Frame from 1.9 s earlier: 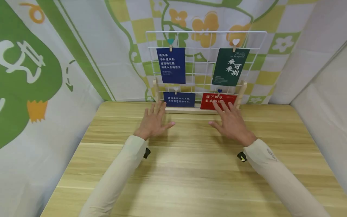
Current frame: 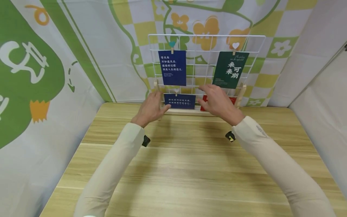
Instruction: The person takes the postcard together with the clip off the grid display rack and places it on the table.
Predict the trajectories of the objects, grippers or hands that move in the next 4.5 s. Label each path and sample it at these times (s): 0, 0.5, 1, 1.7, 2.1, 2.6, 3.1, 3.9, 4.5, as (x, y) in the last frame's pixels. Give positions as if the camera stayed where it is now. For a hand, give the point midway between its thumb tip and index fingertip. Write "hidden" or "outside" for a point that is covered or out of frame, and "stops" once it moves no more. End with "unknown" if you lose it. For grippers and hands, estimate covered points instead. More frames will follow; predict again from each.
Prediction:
left hand: (162, 100) (162, 95) (161, 94) (158, 91) (158, 87) (158, 83) (157, 78) (159, 75) (159, 73)
right hand: (192, 95) (188, 88) (182, 79) (177, 70) (176, 64) (174, 57) (167, 49) stops

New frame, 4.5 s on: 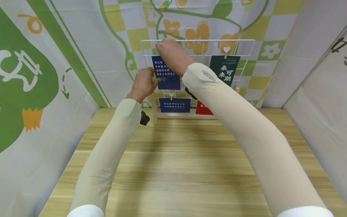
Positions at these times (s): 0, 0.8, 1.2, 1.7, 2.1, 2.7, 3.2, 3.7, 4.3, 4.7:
tall blue postcard: (167, 73) (167, 73) (167, 73) (166, 73) (166, 73) (166, 73) (166, 73) (166, 74) (165, 76) (161, 81)
wooden clip with teal heart: hidden hidden hidden hidden hidden hidden hidden (166, 51) (173, 55) (185, 61)
left hand: (153, 78) (152, 76) (153, 75) (152, 76) (152, 76) (151, 76) (151, 76) (151, 79) (149, 81) (145, 85)
right hand: (158, 53) (156, 48) (156, 48) (155, 47) (156, 47) (155, 48) (155, 46) (166, 50) (169, 53) (181, 61)

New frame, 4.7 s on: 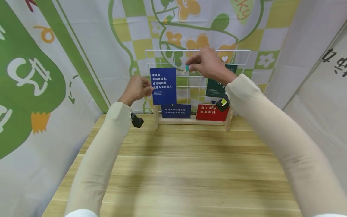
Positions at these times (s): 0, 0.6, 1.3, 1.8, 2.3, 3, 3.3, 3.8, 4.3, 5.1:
tall blue postcard: (164, 86) (158, 95) (151, 106) (147, 115) (143, 122) (138, 130) (136, 132) (134, 135) (131, 138) (128, 143)
wooden clip with teal heart: (186, 69) (201, 80) (220, 94) (228, 104) (234, 111) (238, 116) (239, 119) (241, 121) (242, 123) (244, 127)
left hand: (148, 91) (142, 98) (136, 109) (132, 117) (128, 123) (124, 131) (122, 133) (121, 136) (118, 139) (114, 143)
right hand: (182, 68) (197, 78) (216, 92) (223, 102) (229, 108) (232, 114) (233, 116) (234, 118) (236, 120) (237, 124)

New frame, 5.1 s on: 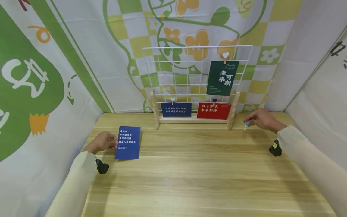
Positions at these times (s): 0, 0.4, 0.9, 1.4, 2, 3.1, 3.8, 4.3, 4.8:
tall blue postcard: (128, 143) (127, 145) (124, 149) (122, 151) (121, 152) (118, 154) stops
wooden clip with teal heart: (246, 125) (246, 129) (246, 132) (246, 134) (245, 136) stops
left hand: (114, 144) (113, 146) (110, 149) (108, 151) (107, 153) (104, 154) stops
right hand: (239, 122) (239, 125) (238, 129) (238, 131) stops

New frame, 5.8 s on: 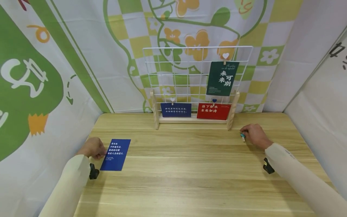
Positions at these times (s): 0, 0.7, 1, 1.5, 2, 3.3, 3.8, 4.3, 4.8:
left hand: (101, 153) (109, 141) (113, 135) (120, 128) (129, 120) (156, 105) (164, 102) (174, 99) (185, 97)
right hand: (235, 131) (238, 126) (240, 124) (242, 118) (240, 109) (237, 93) (233, 87) (230, 77) (230, 71)

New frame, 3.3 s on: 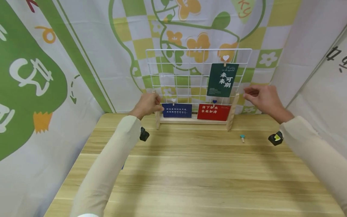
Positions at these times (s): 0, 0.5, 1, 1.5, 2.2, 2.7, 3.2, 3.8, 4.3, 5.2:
left hand: (158, 105) (166, 102) (175, 100) (186, 98) (195, 95) (199, 92) (200, 89) (201, 91) (204, 88) (205, 88)
right hand: (237, 94) (233, 88) (229, 79) (230, 73) (232, 66) (229, 62) (224, 60) (218, 59) stops

